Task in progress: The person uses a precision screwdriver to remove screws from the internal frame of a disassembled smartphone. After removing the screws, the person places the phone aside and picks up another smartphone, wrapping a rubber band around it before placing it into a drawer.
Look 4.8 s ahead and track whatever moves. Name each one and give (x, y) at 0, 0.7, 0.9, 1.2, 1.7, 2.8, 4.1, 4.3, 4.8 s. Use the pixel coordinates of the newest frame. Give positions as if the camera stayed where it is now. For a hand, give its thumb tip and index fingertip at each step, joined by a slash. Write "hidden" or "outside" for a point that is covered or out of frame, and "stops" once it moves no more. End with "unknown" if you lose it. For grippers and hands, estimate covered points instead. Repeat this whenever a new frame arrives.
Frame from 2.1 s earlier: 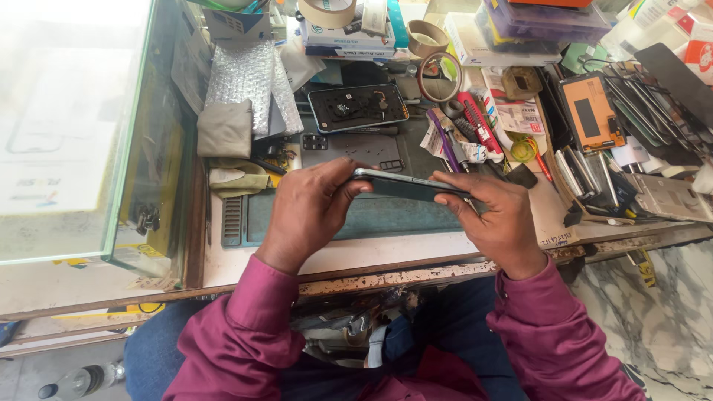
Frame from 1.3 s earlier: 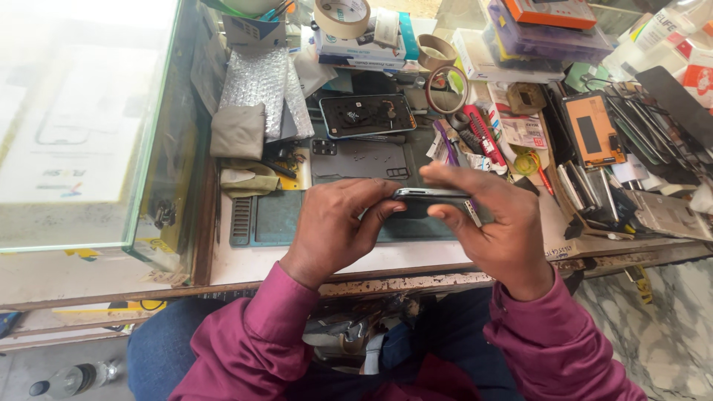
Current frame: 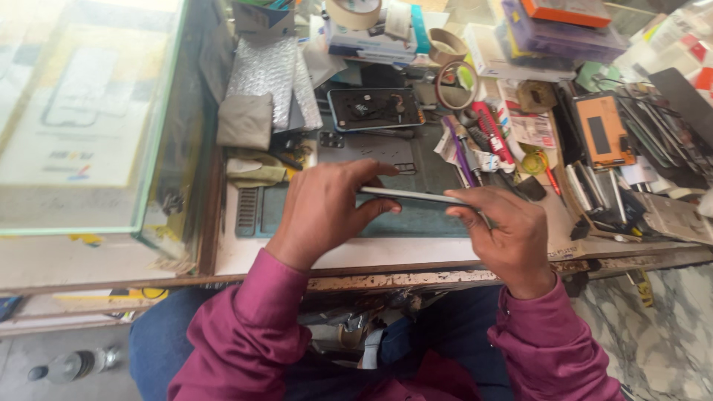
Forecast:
opened smartphone with exposed battery: (410, 198) (406, 194) (409, 196) (415, 198) (440, 210) (398, 217) (385, 210) stops
silver precision screwdriver: hidden hidden hidden hidden hidden hidden hidden (470, 131) (437, 95)
left hand: (397, 207)/(392, 171) (397, 202)/(390, 185) (406, 205)/(410, 186) (409, 213)/(411, 192) (459, 284)/(473, 231) (404, 254)/(387, 190) (321, 219)/(322, 188) (325, 227)/(331, 200) (327, 229)/(333, 203)
right hand: (450, 208)/(454, 189) (423, 204)/(426, 185) (434, 198)/(440, 175) (447, 210)/(458, 176) (496, 218)/(473, 205) (460, 222)/(454, 211) (461, 157)/(473, 155) (473, 150)/(489, 145) (430, 110)/(455, 48)

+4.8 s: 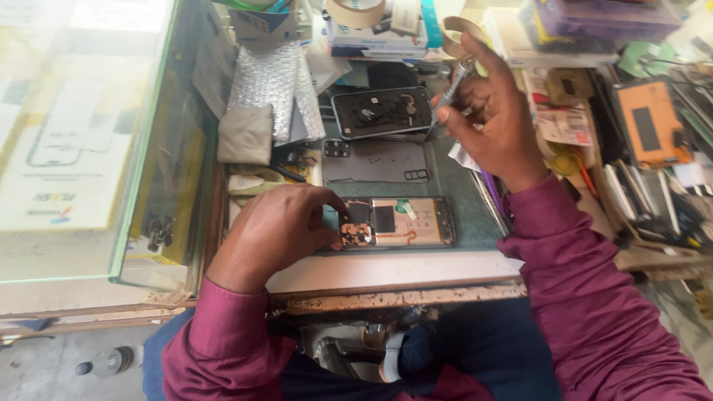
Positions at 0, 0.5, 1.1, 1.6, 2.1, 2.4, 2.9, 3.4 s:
silver precision screwdriver: (450, 95) (435, 118) (464, 114) (514, 191) (501, 199) (499, 201) (499, 200) (492, 195)
left hand: (335, 243)/(341, 215) (340, 246)/(342, 211) (368, 236)/(347, 208) (374, 226)/(353, 206) stops
right hand: (442, 112)/(469, 41) (424, 135)/(433, 83) (454, 124)/(474, 65) (498, 198)/(544, 151) (490, 207)/(524, 170) (488, 209)/(517, 172) (489, 208)/(519, 170) (480, 203)/(505, 162)

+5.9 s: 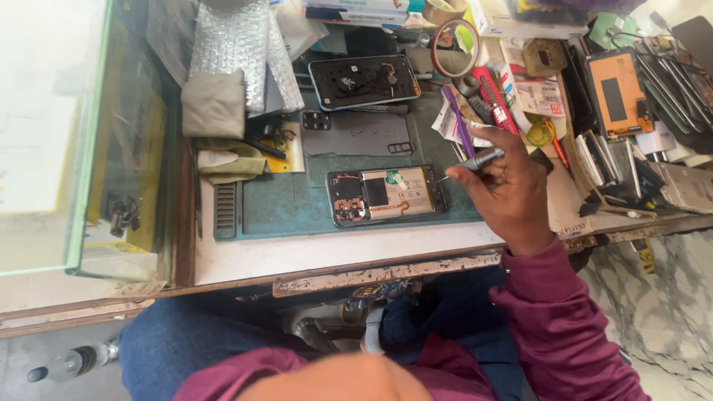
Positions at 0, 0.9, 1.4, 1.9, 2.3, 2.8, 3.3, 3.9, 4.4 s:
opened smartphone with exposed battery: (387, 195) (386, 184) (379, 181) (388, 192) (386, 193) (389, 200) stops
silver precision screwdriver: (472, 164) (467, 140) (457, 107) (423, 100) (424, 109) (426, 137) (429, 151) (444, 166) (443, 166)
left hand: outside (351, 217)/(347, 186) (357, 224)/(334, 160) (351, 223)/(346, 169) (353, 221)/(345, 167) (371, 207)/(361, 174) (373, 188)/(372, 184) (380, 188)/(386, 183) (381, 186)/(385, 190)
right hand: (455, 173)/(476, 127) (449, 150)/(472, 97) (438, 120)/(464, 70) (407, 110)/(428, 75) (409, 119)/(429, 81) (411, 144)/(438, 100) (413, 161)/(446, 110) (432, 174)/(474, 134) (430, 176)/(470, 140)

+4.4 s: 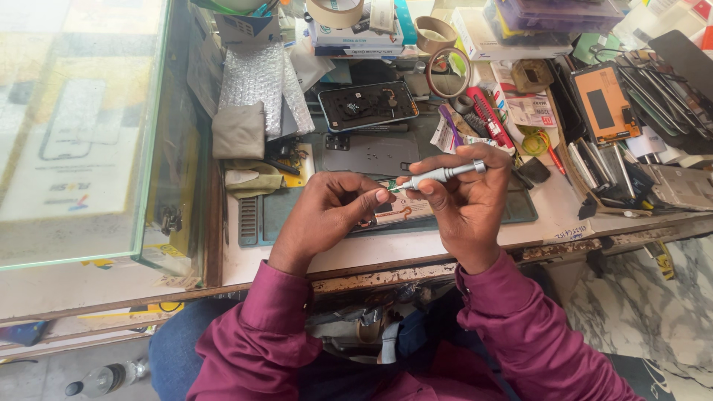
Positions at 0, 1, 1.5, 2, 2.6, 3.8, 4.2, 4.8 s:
silver precision screwdriver: (439, 175) (481, 189) (476, 190) (466, 191) (472, 191) (468, 208) (472, 199) (471, 198)
left hand: (385, 196)/(389, 200) (363, 233)/(352, 188) (361, 231)/(350, 189) (363, 231)/(351, 189) (360, 230)/(352, 189) (386, 239)/(374, 180) (383, 232)/(372, 179) (385, 231)/(374, 177)
right hand: (427, 184)/(461, 150) (466, 195)/(490, 158) (462, 196)/(485, 160) (463, 200)/(472, 155) (460, 197)/(473, 157) (457, 214)/(478, 177) (462, 207)/(481, 162) (465, 204)/(480, 161)

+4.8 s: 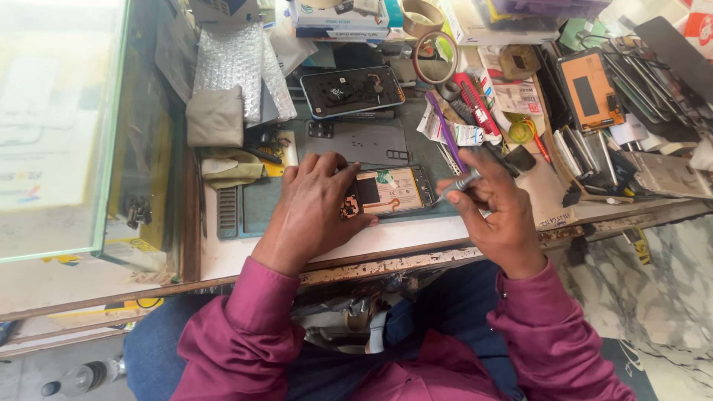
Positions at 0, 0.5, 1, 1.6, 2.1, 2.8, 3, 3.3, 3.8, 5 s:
silver precision screwdriver: (458, 186) (450, 187) (467, 158) (411, 114) (409, 119) (411, 148) stops
left hand: (371, 221)/(360, 166) (372, 221)/(359, 165) (374, 223)/(359, 165) (373, 221)/(361, 166) (375, 223)/(359, 166) (370, 185)/(366, 177) (372, 186)/(366, 180) (368, 185)/(364, 180) stops
right hand: (451, 193)/(467, 149) (442, 196)/(460, 145) (452, 168)/(483, 115) (397, 128)/(411, 82) (399, 129)/(416, 83) (397, 160)/(424, 108) (397, 160)/(424, 109) (396, 162)/(423, 110) stops

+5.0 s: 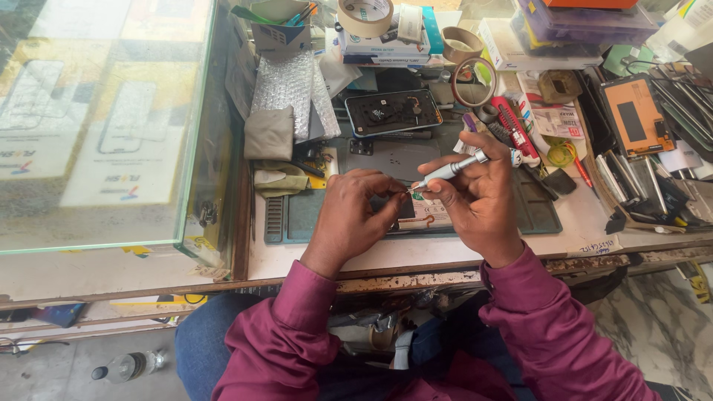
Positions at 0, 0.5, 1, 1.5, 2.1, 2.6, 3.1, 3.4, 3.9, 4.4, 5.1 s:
silver precision screwdriver: (448, 172) (449, 174) (448, 176) (447, 178) (433, 184) (418, 190) (404, 189) (400, 192) (403, 191) (405, 188) (400, 193)
left hand: (403, 197)/(402, 193) (402, 198)/(401, 196) (402, 201)/(401, 199) (402, 206)/(403, 203) (355, 180)/(349, 177) (359, 205)/(354, 199) stops
right hand: (433, 184)/(463, 134) (435, 186)/(464, 134) (431, 188)/(461, 136) (426, 192)/(457, 139) (417, 199)/(441, 145) (405, 203)/(419, 153) (399, 202)/(395, 150) (394, 205)/(385, 161) (394, 206)/(389, 160) (393, 204)/(395, 156) (384, 202)/(387, 154)

